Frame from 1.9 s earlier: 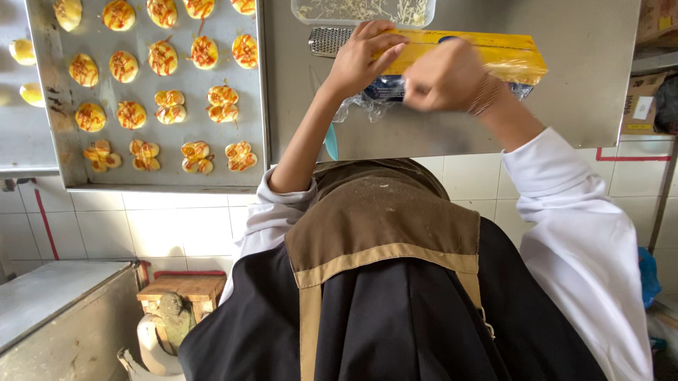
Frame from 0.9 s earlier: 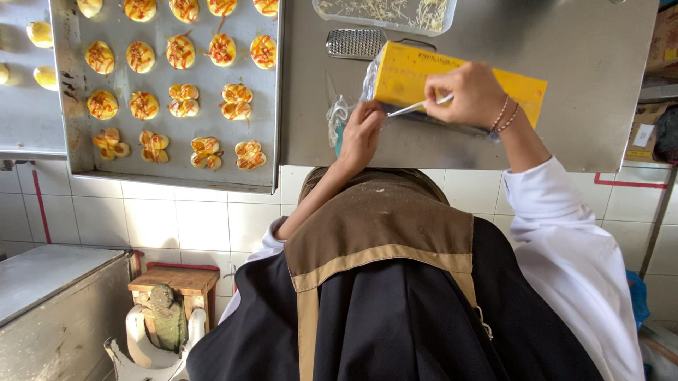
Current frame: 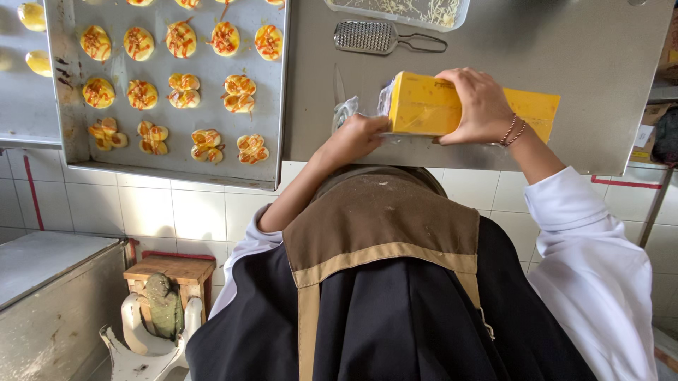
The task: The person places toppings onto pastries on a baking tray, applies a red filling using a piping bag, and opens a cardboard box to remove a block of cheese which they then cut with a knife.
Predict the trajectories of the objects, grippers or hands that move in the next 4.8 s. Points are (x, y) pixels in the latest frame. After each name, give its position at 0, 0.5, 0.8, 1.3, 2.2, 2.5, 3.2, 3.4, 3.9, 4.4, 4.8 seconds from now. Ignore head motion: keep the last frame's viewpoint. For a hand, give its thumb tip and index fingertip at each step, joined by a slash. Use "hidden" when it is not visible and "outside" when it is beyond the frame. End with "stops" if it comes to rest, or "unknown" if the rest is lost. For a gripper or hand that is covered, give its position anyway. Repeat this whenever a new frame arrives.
yellow and blue cardboard box: (472, 109) (477, 121) (481, 116) (469, 135) (475, 129) (457, 133) (454, 121) (454, 121) (454, 121) (455, 124) (461, 125)
clear plastic wrap: (366, 110) (369, 125) (384, 113) (378, 89) (521, 29) (641, 112) (572, 57) (455, 23) (343, 61) (341, 77) (405, 82)
left hand: (385, 139)/(389, 129) (365, 92)/(362, 101) (367, 74)/(362, 80) (366, 43)/(356, 45) (418, 163)/(423, 98) (404, 150)/(409, 99) (359, 58)/(364, 62) (288, 33)/(297, 54) (310, 45)/(305, 54) (346, 107)/(329, 101) (427, 133)/(438, 100)
right hand: (437, 141)/(438, 81) (438, 151)/(438, 97) (474, 156)/(481, 90) (415, 173)/(410, 130) (546, 22)/(544, 32) (626, 141)/(646, 144) (636, 129)/outside (472, 117)/(513, 17) (349, 79)/(340, 67) (422, 130)/(433, 108) (442, 167)/(445, 165)

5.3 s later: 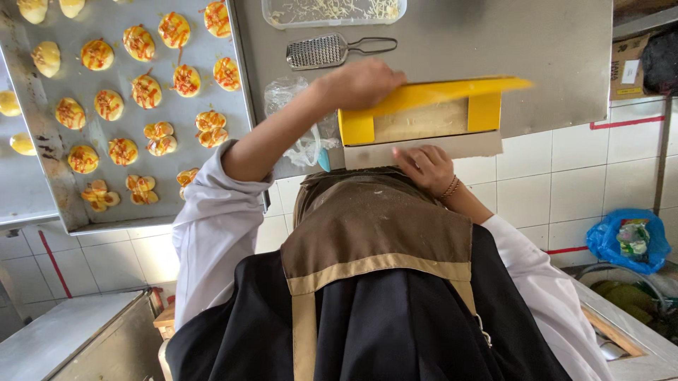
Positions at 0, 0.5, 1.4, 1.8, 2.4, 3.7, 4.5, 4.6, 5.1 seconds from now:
yellow and blue cardboard box: (421, 119) (422, 107) (421, 105) (427, 103) (422, 94) (406, 91) (404, 96) stops
clear plastic wrap: (297, 122) (297, 122) (297, 122) (297, 122) (284, 148) (263, 104) stops
knife with turquoise handle: (321, 152) (321, 152) (321, 152) (321, 152) (321, 152) (562, 83) (551, 81) (524, 83) (526, 48)
block of cheese: (421, 121) (421, 121) (421, 121) (424, 107) (421, 99) (409, 93) (406, 99) (407, 100) (402, 100)
left hand: (387, 86)/(392, 83) (380, 43)/(384, 49) (379, 141)/(359, 127) (343, 126)/(338, 128) (307, 151)/(282, 144) (424, 115)/(420, 73) (430, 132)/(428, 64) (423, 135)/(423, 69) (403, 133)/(400, 68)
right hand: (400, 153)/(400, 149) (461, 124)/(509, 81) (513, 104)/(511, 101) (515, 101)/(504, 90) (354, 192)/(348, 179) (594, 113)/(609, 110) (573, 117)/(564, 105) (548, 115)/(546, 97) (518, 82)/(512, 76)

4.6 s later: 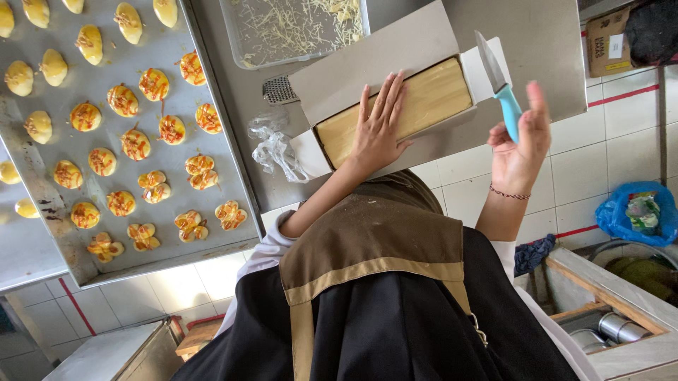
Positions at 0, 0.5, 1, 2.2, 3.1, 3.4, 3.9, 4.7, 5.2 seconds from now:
yellow and blue cardboard box: (392, 109) (388, 110) (353, 130) (347, 130) stops
knife with turquoise handle: (502, 90) (501, 51) (457, 95) (414, 139) (400, 124) (394, 114) (396, 110) (392, 108) (388, 105)
block of cheese: (394, 112) (389, 112) (354, 133) (348, 133) stops
left hand: (415, 145)/(404, 84) (395, 145)/(381, 87) (361, 168)/(346, 106) (387, 163)/(368, 109) (387, 170)/(361, 106) (386, 168)/(360, 105) (386, 168)/(366, 106) stops
right hand: (533, 114)/(530, 95) (501, 81)/(494, 75) (449, 120)/(456, 113) (426, 150)/(427, 133) (414, 134)/(410, 117) (409, 120)/(407, 111) (414, 117)/(414, 107) (408, 115)/(407, 106) (409, 111)/(407, 106)

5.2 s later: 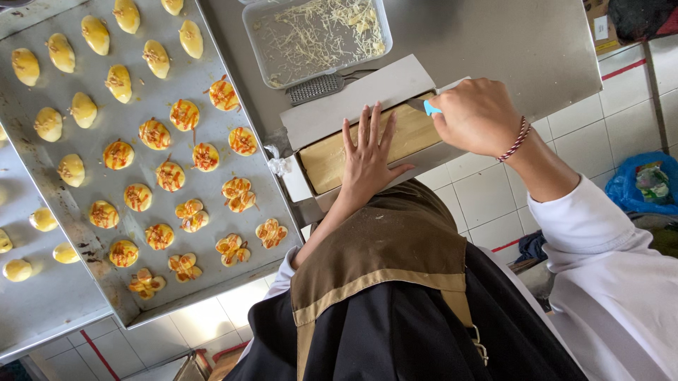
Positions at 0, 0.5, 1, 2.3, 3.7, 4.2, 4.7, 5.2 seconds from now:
knife with turquoise handle: (427, 107) (443, 117) (439, 112) (412, 105) (420, 138) (426, 146) (431, 154) (406, 154)
left hand: (416, 171)/(393, 114) (414, 171)/(392, 114) (415, 172)/(392, 115) (418, 173)/(388, 113) (404, 158)/(384, 109) (404, 160)/(384, 111) (393, 152)/(383, 113) (410, 164)/(383, 111)
right hand: (440, 112)/(437, 108) (453, 123)/(451, 122) (452, 120)/(447, 116) (422, 122)/(425, 121) (440, 157)/(445, 158) (428, 162)/(433, 164) (450, 170)/(449, 170) (431, 162)/(438, 165)

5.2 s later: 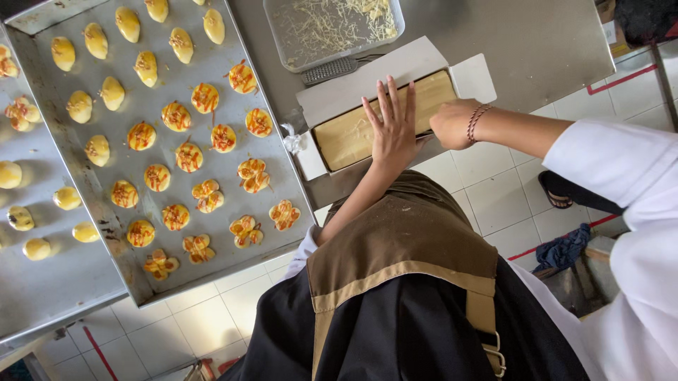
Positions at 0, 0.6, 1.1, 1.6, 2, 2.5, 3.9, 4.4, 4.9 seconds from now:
yellow and blue cardboard box: (386, 116) (396, 117) (418, 117) (422, 113) (452, 103) (488, 69) (418, 88) (501, 60) (524, 60)
knife with turquoise handle: (426, 133) (530, 46) (515, 60) (517, 51) stops
block of cheese: (387, 120) (397, 121) (420, 120) (429, 114) (452, 104) hidden hidden (453, 89) (461, 96)
left hand: (432, 140)/(409, 83) (441, 126)/(414, 82) (442, 103)/(425, 75) (454, 148)/(457, 82) (475, 126)/(487, 60) (502, 107)/(432, 55) (379, 113)/(360, 89) (483, 91)/(423, 57) (495, 110)/(464, 47)
right hand: (455, 134)/(462, 137) (586, 64)/(589, 64) (530, 79)/(533, 66) (519, 84)/(497, 90) (563, 65)/(535, 64) (469, 114)/(506, 45) (448, 129)/(466, 43) (514, 119)/(554, 70) (464, 140)/(499, 131)

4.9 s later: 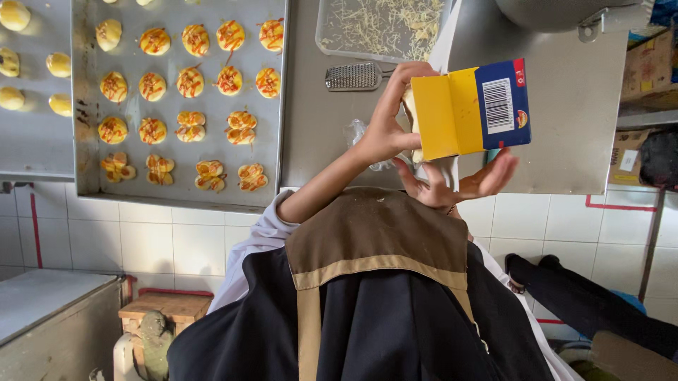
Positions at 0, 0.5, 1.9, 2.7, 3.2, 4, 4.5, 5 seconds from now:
yellow and blue cardboard box: (475, 110) (478, 109) (487, 113) (497, 113) (490, 112) (485, 104) (485, 100) (491, 96)
block of cheese: (413, 119) (416, 117) (426, 127) (428, 130) (413, 143) (405, 146) (406, 144) (415, 141)
left hand: (435, 142)/(432, 77) (418, 169)/(417, 66) (453, 167)/(431, 79) (439, 171)/(420, 84) (426, 182)/(385, 106) (426, 187)/(366, 124) (431, 179)/(368, 123) (432, 183)/(374, 124)
right hand: (404, 160)/(434, 164) (423, 170)/(431, 164) (466, 170)/(480, 172) (509, 145)/(506, 151) (473, 157)/(495, 128) (406, 150)/(426, 135) (439, 133)/(439, 114) (441, 127)/(450, 108)

